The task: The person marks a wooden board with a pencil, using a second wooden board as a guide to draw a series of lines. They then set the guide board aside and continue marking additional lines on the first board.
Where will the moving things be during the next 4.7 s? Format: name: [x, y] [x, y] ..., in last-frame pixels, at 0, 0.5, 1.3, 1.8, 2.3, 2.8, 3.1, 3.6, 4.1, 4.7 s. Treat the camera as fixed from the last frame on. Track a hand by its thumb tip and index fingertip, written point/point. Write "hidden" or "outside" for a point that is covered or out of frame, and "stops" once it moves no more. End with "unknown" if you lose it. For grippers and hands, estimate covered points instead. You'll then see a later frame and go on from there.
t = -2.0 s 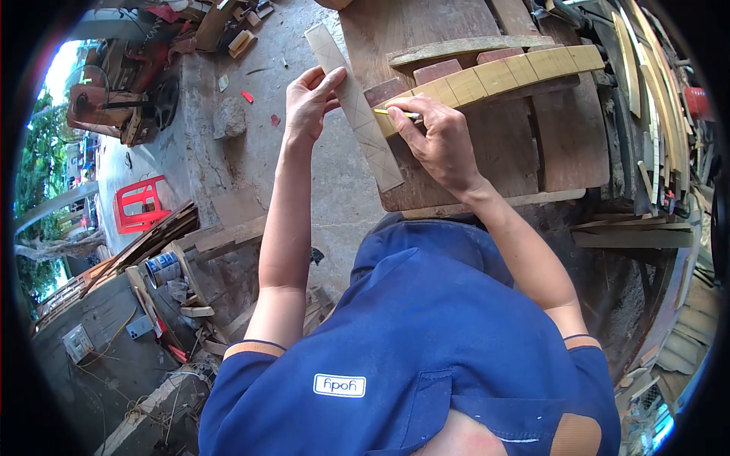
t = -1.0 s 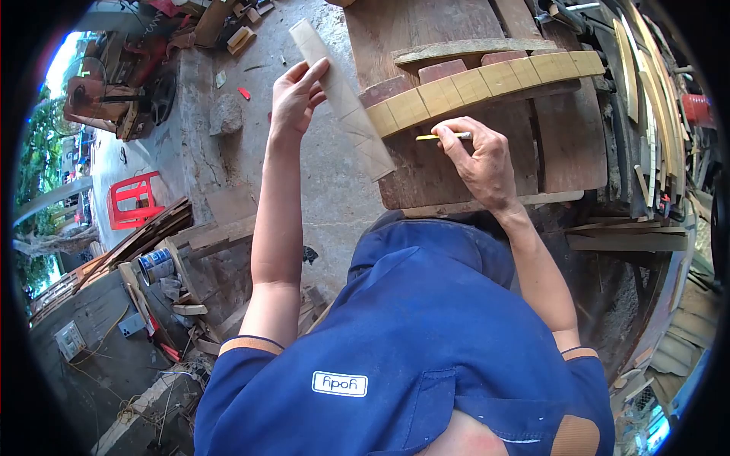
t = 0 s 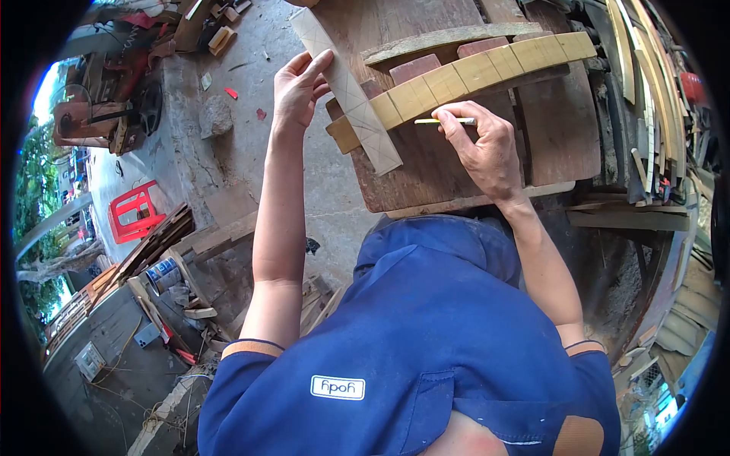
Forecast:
flat pale wooden guide board: [348, 91] [349, 91] [350, 90] [346, 90] [342, 91] [378, 68] stops
yellow pencil: [444, 121] [440, 121] [397, 102] [406, 123] [438, 127] [478, 117] [485, 115] [481, 110] [455, 86] [436, 84]
right hand: [443, 117]/[442, 116] [439, 117]/[438, 116] [394, 102]/[393, 98] [403, 123]/[403, 120] [438, 123]/[435, 123] [479, 112]/[473, 111] [487, 110]/[480, 108] [482, 105]/[478, 104] [454, 80]/[451, 80] [432, 83]/[431, 78]

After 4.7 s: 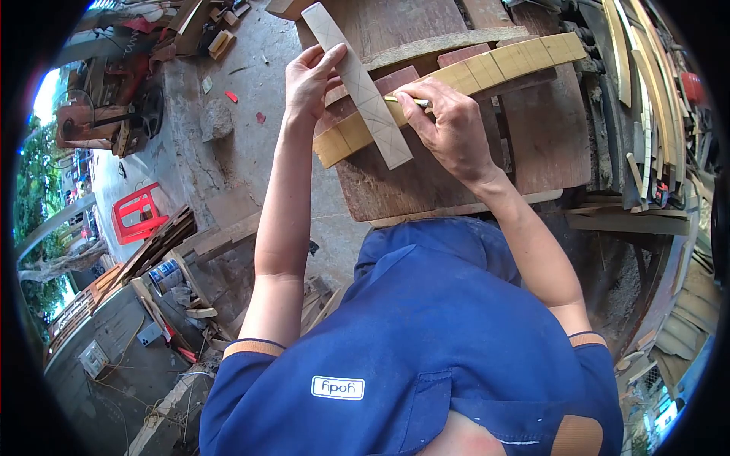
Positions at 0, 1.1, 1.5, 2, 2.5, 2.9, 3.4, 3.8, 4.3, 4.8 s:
flat pale wooden guide board: [358, 85] [335, 95] [369, 77] [388, 71] [386, 72] [386, 73] [386, 72] [386, 73] [386, 72] [415, 53]
yellow pencil: [406, 100] [447, 148] [470, 149] [503, 131] [502, 124] [497, 115] [456, 91] [447, 83] [482, 128] [516, 114]
left hand: [342, 47]/[341, 45] [312, 55]/[315, 53] [344, 37]/[344, 36] [374, 31]/[370, 30] [371, 31]/[368, 31] [370, 31]/[367, 32] [370, 32]/[367, 31] [371, 32]/[368, 31] [371, 31]/[367, 30] [399, 12]/[394, 13]
right hand: [402, 100]/[402, 95] [445, 145]/[445, 143] [469, 144]/[468, 140] [502, 125]/[500, 126] [502, 119]/[498, 119] [498, 110]/[492, 107] [454, 85]/[451, 81] [444, 79]/[442, 76] [481, 121]/[478, 123] [519, 107]/[512, 107]

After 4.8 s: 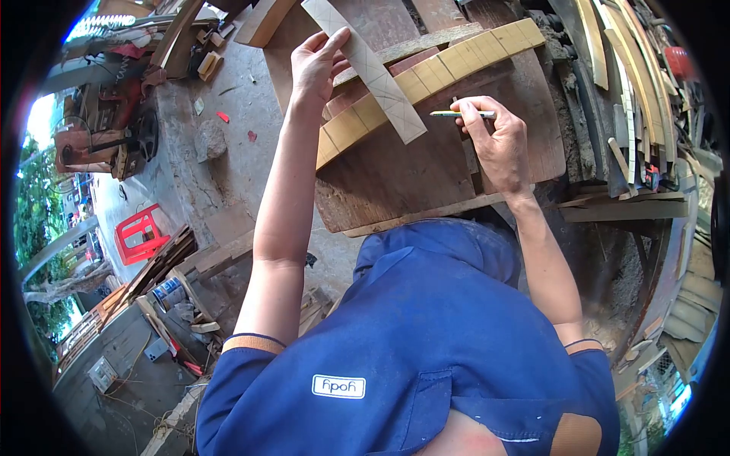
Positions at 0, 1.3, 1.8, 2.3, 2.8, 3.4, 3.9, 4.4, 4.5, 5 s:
flat pale wooden guide board: [367, 67] [369, 66] [369, 65] [359, 71] [319, 101] [364, 68] stops
yellow pencil: [462, 114] [426, 83] [448, 110] [518, 91] [479, 50] [512, 78] [477, 87] [440, 86] [431, 83] [415, 76]
long yellowish board with pencil lines: [412, 84] [412, 84] [412, 84] [412, 84] [388, 94] stops
left hand: [345, 31]/[344, 32] [349, 29]/[346, 28] [350, 29]/[347, 29] [336, 29]/[336, 29] [290, 63]/[292, 61] [345, 31]/[345, 30] [348, 32]/[347, 32] stops
right hand: [463, 107]/[458, 108] [422, 80]/[422, 77] [444, 105]/[443, 106] [500, 77]/[498, 80] [474, 71]/[461, 37] [500, 59]/[494, 55] [474, 78]/[465, 79] [436, 81]/[431, 81] [427, 78]/[423, 77] [411, 72]/[407, 71]

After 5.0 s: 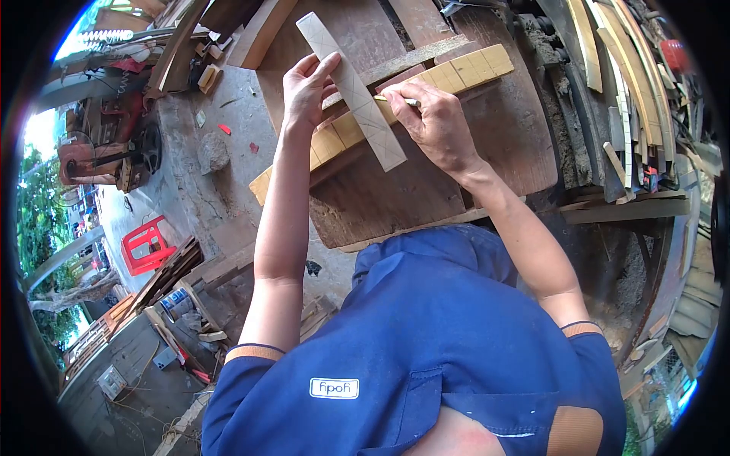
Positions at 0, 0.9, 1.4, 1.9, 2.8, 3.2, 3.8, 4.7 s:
flat pale wooden guide board: [352, 91] [375, 68] [379, 69] [379, 70] [379, 68] [405, 52] stops
yellow pencil: [396, 100] [465, 113] [468, 107] [435, 83] [463, 128] [499, 116] [509, 109] [474, 70]
left hand: [336, 55]/[335, 53] [356, 33]/[356, 32] [365, 32]/[363, 32] [365, 30]/[363, 32] [365, 30]/[363, 31] [391, 13]/[386, 15] [396, 16]/[392, 17] [394, 18]/[390, 19]
right hand: [391, 97]/[388, 95] [466, 103]/[456, 107] [469, 98]/[460, 100] [433, 74]/[427, 77] [460, 120]/[457, 119] [502, 107]/[490, 108] [512, 100]/[501, 101] [474, 62]/[466, 63]

